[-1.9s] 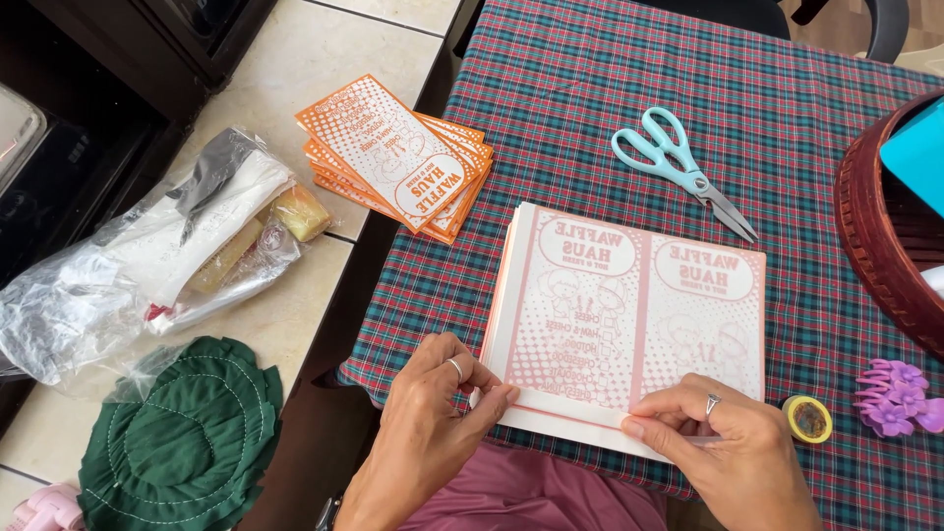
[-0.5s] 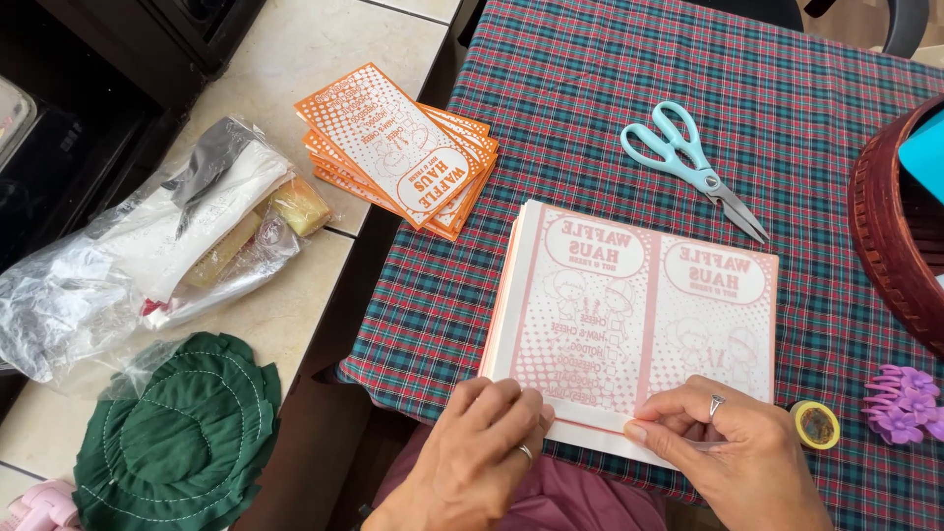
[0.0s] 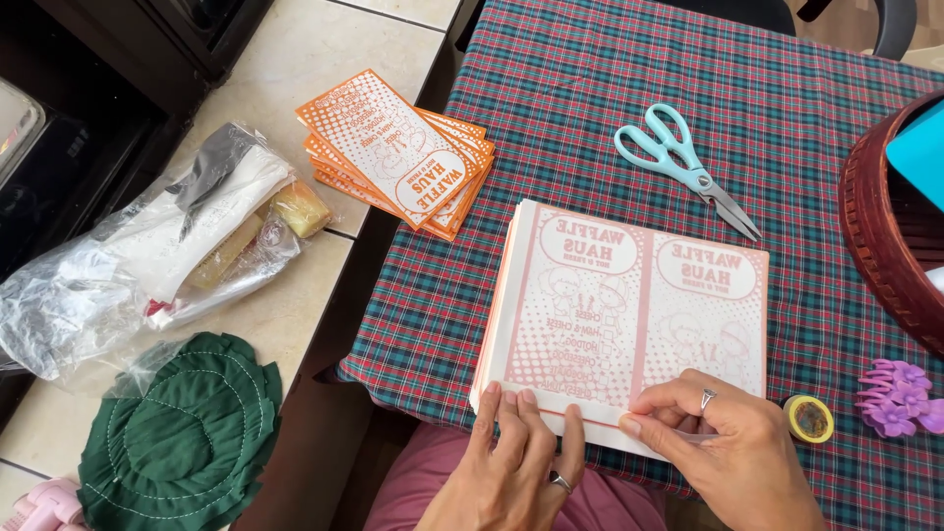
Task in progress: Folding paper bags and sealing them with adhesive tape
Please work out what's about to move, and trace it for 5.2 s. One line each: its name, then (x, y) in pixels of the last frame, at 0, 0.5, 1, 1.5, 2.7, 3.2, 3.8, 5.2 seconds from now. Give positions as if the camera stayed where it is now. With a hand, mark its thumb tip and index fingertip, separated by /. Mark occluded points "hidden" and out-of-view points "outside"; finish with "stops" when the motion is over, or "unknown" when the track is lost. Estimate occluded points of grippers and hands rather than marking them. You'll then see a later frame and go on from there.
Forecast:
small yellow tape roll: (808, 419) (808, 419) (808, 419) (808, 419) (808, 419) (808, 419) (828, 421) (769, 461)
left hand: (545, 449)/(575, 412) (562, 443)/(621, 415) (567, 442)/(639, 416) (550, 426)/(653, 420) (525, 408)/(655, 423) (522, 406)/(653, 422) (523, 415)/(650, 421) (571, 449)/(645, 418)
right hand: (626, 427)/(635, 418) (660, 431)/(666, 428) (694, 441)/(703, 433) (685, 442)/(688, 431) (720, 443)/(723, 437) (753, 456)/(756, 436) (805, 423)/(832, 412) (755, 466)/(766, 441)

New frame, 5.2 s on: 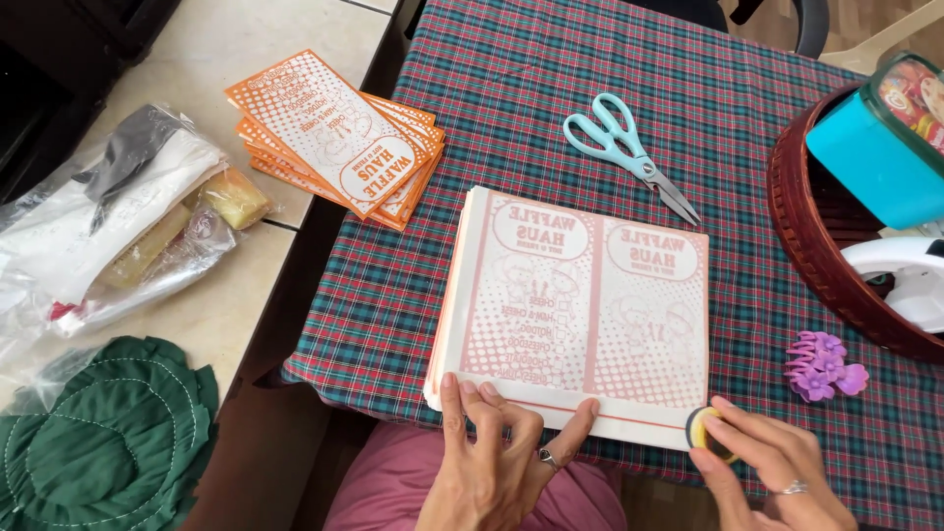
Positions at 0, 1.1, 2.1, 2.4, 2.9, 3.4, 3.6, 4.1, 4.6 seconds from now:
small yellow tape roll: (711, 434) (684, 428) (521, 399) (544, 394) (389, 340) (388, 331) (405, 312) (395, 317) (395, 317)
left hand: (526, 437)/(596, 401) (520, 433)/(546, 401) (523, 446)/(540, 403) (582, 445)/(548, 409) (403, 360)/(386, 340) (401, 349)/(386, 331) (407, 340)/(413, 327) (464, 388)/(436, 410) (488, 402)/(482, 396)
right hand: (698, 440)/(707, 415) (667, 444)/(679, 424) (532, 433)/(559, 375) (577, 428)/(574, 412) (573, 424)/(574, 416) (576, 424)/(578, 419) (574, 421)/(574, 418) (567, 431)/(572, 413) (574, 394)/(574, 385)

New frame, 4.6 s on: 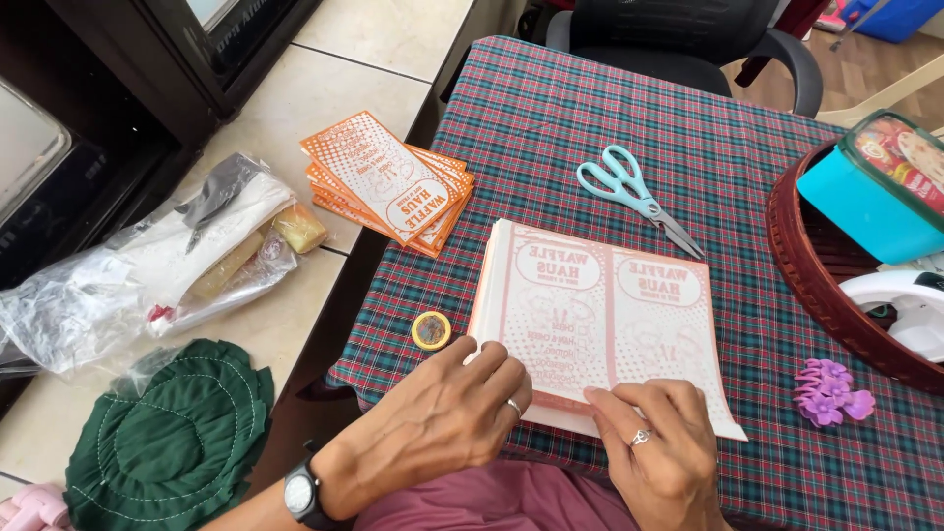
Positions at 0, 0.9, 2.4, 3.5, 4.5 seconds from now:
orange and white Waffle Haus paper bag sheet: (609, 326) (584, 308) (590, 311) stops
left hand: (517, 394)/(512, 389) (605, 416)/(590, 446) (655, 419)/(631, 418) (651, 419)/(625, 421) (548, 389)/(520, 390)
right hand: (592, 397)/(592, 386) (660, 445)/(666, 429) (680, 435)/(681, 432) (676, 466)/(665, 466) (606, 460)/(619, 426)

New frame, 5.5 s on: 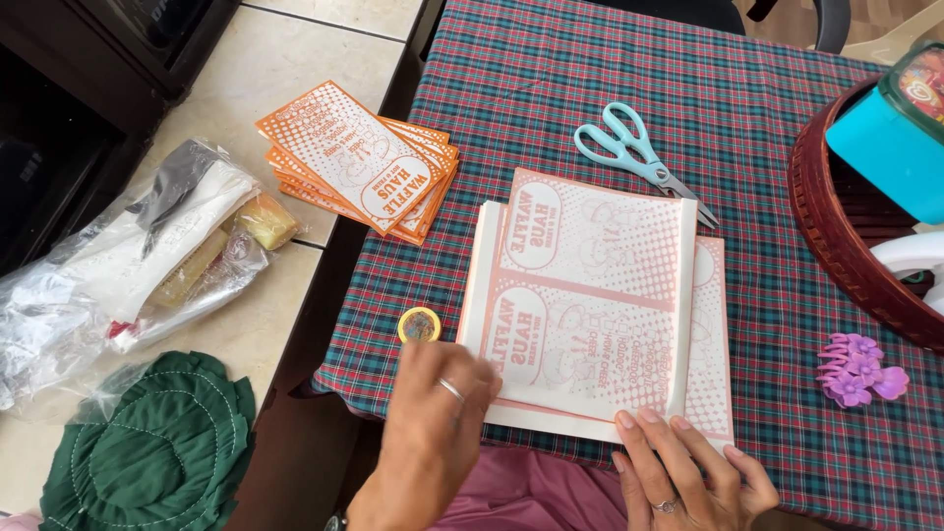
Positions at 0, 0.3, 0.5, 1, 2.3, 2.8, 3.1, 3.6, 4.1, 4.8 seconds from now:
orange and white Waffle Haus paper bag sheet: (588, 294) (590, 294) (591, 291) (592, 291) (593, 300) (597, 288) (593, 289) (585, 289) (589, 301) (568, 310)
small yellow tape roll: (419, 326) (419, 326) (419, 326) (419, 326) (466, 358) (516, 376) (553, 390) (611, 410) (687, 445) (819, 436)
left hand: (492, 378)/(492, 378) (518, 428)/(524, 398) (517, 435)/(568, 410) (517, 389)/(511, 359) (481, 395)/(479, 377) (517, 415)/(516, 392) (508, 413)/(509, 391) (615, 452)/(621, 423) (592, 444)/(575, 410) (598, 457)/(577, 436)
right hand: (631, 450)/(625, 421) (629, 461)/(610, 423) (625, 455)/(599, 418) (623, 440)/(600, 419) (638, 449)/(611, 425) (689, 459)/(668, 426) (696, 464)/(663, 430) (646, 470)/(628, 419) (666, 448)/(695, 444) (795, 421)/(817, 428)

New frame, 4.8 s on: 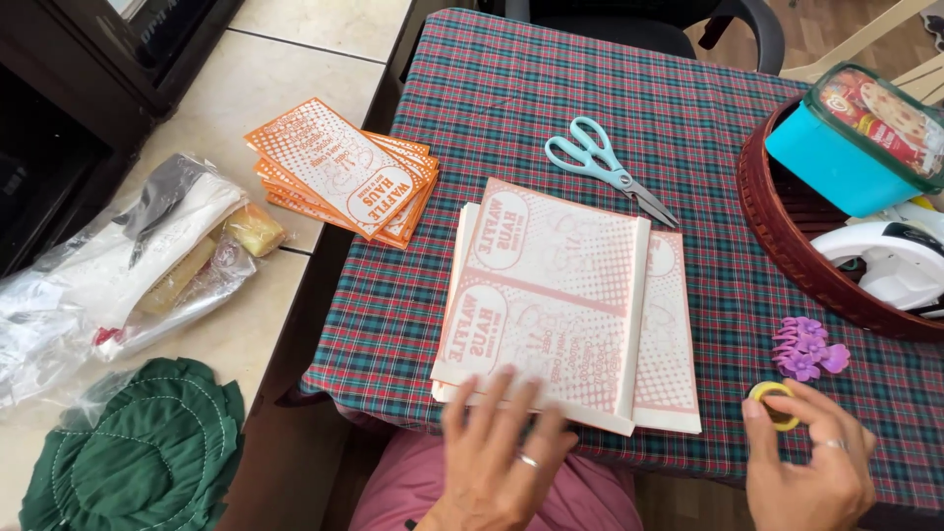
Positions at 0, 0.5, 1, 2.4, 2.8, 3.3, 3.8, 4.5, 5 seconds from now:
orange and white Waffle Haus paper bag sheet: (544, 299) (543, 341) (492, 456) (531, 485) (539, 480) (626, 461) (595, 302) (582, 306) (581, 307)
left hand: (578, 433)/(557, 415) (617, 463)/(626, 468) (591, 458)/(597, 441) (544, 431)/(542, 419) (548, 431)/(543, 423) (617, 456)/(627, 432) (543, 386)/(543, 383) (540, 396)/(537, 386) (542, 378)/(527, 387)
right hand: (754, 398)/(773, 402) (747, 404)/(731, 401) (611, 466)/(611, 443) (618, 523)/(615, 508) (615, 508)/(619, 488) (666, 461)/(702, 424) (642, 404)/(642, 396) (624, 409)/(609, 394) (621, 402)/(607, 392)

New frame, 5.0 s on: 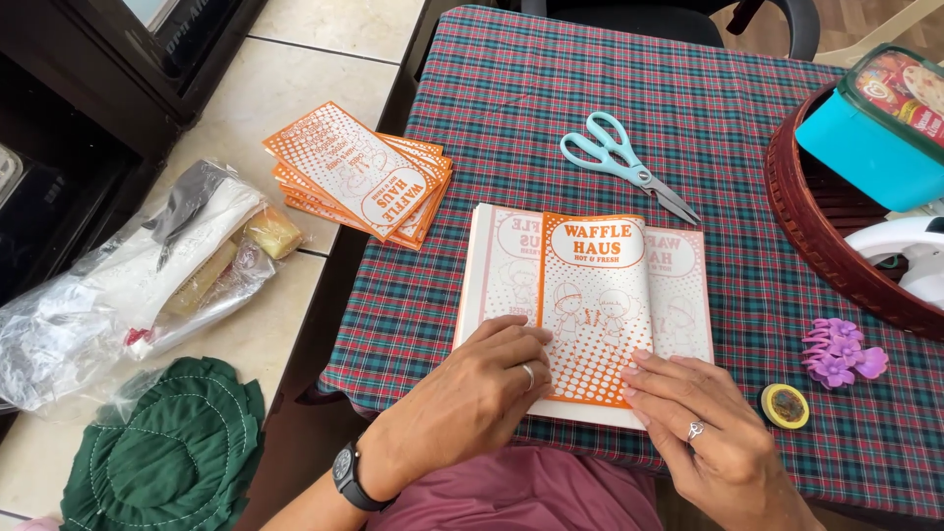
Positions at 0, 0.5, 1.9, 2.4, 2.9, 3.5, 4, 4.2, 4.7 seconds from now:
orange and white Waffle Haus paper bag sheet: (594, 310) (598, 304) (599, 301) (595, 306) (597, 309) (598, 307) (600, 309) (595, 314) (425, 191)
small yellow tape roll: (785, 406) (785, 405) (668, 397) (648, 251) (642, 250) (678, 382) (709, 402) (789, 399) (780, 392)
left hand: (553, 383)/(539, 392) (557, 377)/(550, 383) (538, 392)/(603, 380) (555, 404)/(609, 398) (545, 397)/(611, 403) (543, 373)/(574, 343) (542, 387)/(557, 391) (574, 463)/(572, 393) (291, 167)/(288, 132)
right hand: (637, 408)/(622, 397) (755, 412)/(775, 391) (645, 404)/(656, 378) (625, 266)/(635, 239) (618, 264)/(625, 238) (656, 405)/(655, 372) (687, 413)/(693, 391) (768, 393)/(787, 373) (754, 382)/(777, 365)

